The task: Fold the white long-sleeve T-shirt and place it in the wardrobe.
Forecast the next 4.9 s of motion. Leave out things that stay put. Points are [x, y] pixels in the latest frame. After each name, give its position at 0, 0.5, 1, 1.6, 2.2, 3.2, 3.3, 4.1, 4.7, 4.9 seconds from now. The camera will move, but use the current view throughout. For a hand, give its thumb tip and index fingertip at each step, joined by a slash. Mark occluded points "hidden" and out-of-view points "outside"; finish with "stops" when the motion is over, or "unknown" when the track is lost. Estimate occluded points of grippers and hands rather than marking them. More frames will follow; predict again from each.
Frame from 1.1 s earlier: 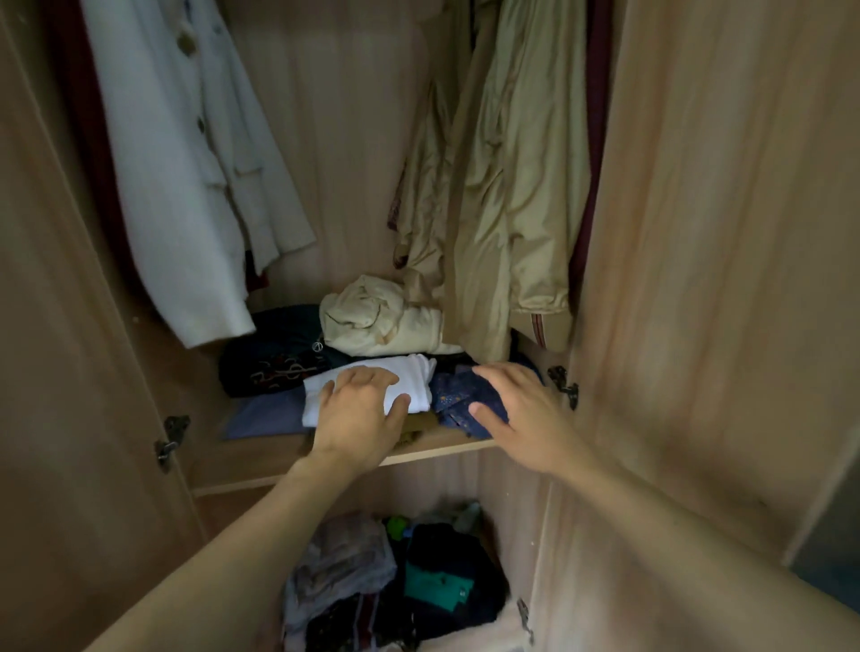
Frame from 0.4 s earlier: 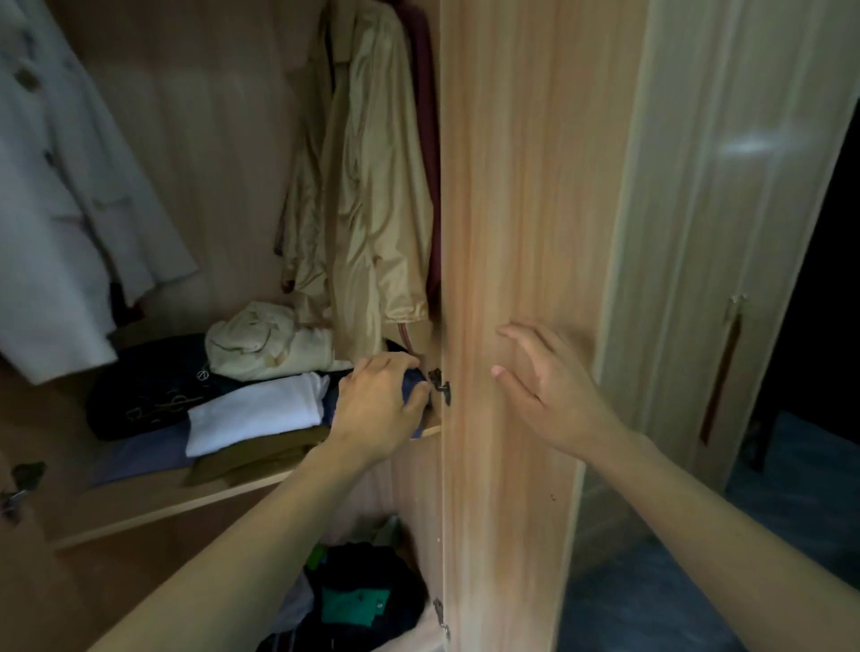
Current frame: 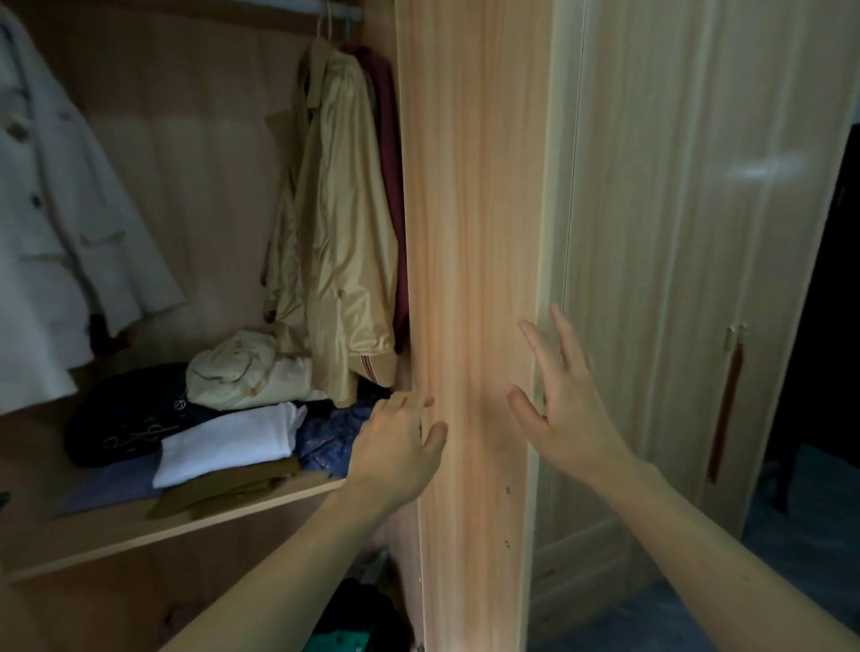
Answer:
light wooden wardrobe door with metal handle: [477, 323] [476, 310] [442, 314] [346, 310] [307, 300] [324, 298] [324, 301] [315, 338] stops
left hand: [440, 420]/[433, 401] [436, 428]/[436, 405] [423, 462]/[439, 413] [290, 434]/[303, 415] [215, 425]/[225, 380] [215, 417]/[211, 376] [216, 419]/[212, 377] [150, 461]/[140, 415] outside outside
right hand: [506, 385]/[526, 316] [507, 389]/[545, 319] [465, 420]/[466, 339] [299, 416]/[300, 336] [239, 402]/[229, 330] [258, 388]/[241, 333] [260, 388]/[244, 337] [209, 426]/[215, 374] outside outside

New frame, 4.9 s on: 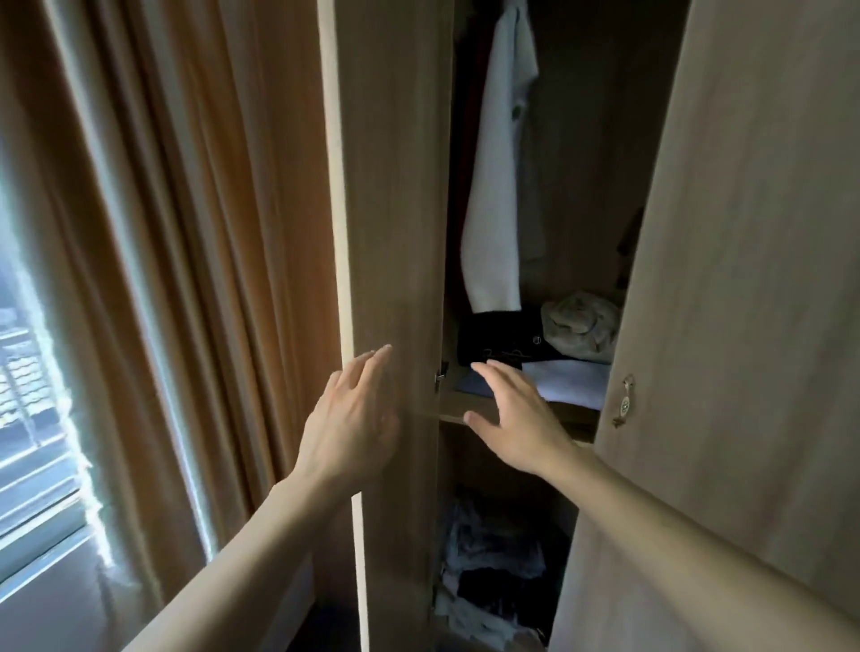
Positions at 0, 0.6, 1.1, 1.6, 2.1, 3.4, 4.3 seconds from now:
light wooden wardrobe door with metal handle: [750, 329] [750, 329] [750, 329] [750, 329] [750, 329] [749, 273] [749, 269]
light wooden wardrobe door with metal handle: [396, 323] [396, 275] [430, 277] [507, 240] [521, 242] [507, 255] [497, 257]
left hand: [387, 413]/[388, 345] [373, 396]/[354, 334] [423, 423]/[431, 345] [548, 404]/[574, 353] [605, 372]/[609, 330] [586, 354]/[605, 314] [578, 350]/[600, 310]
right hand: [465, 407]/[476, 356] [444, 423]/[452, 369] [491, 460]/[500, 400] [562, 428]/[584, 358] [601, 398]/[619, 340] [642, 344]/[654, 314] [650, 357]/[650, 304]

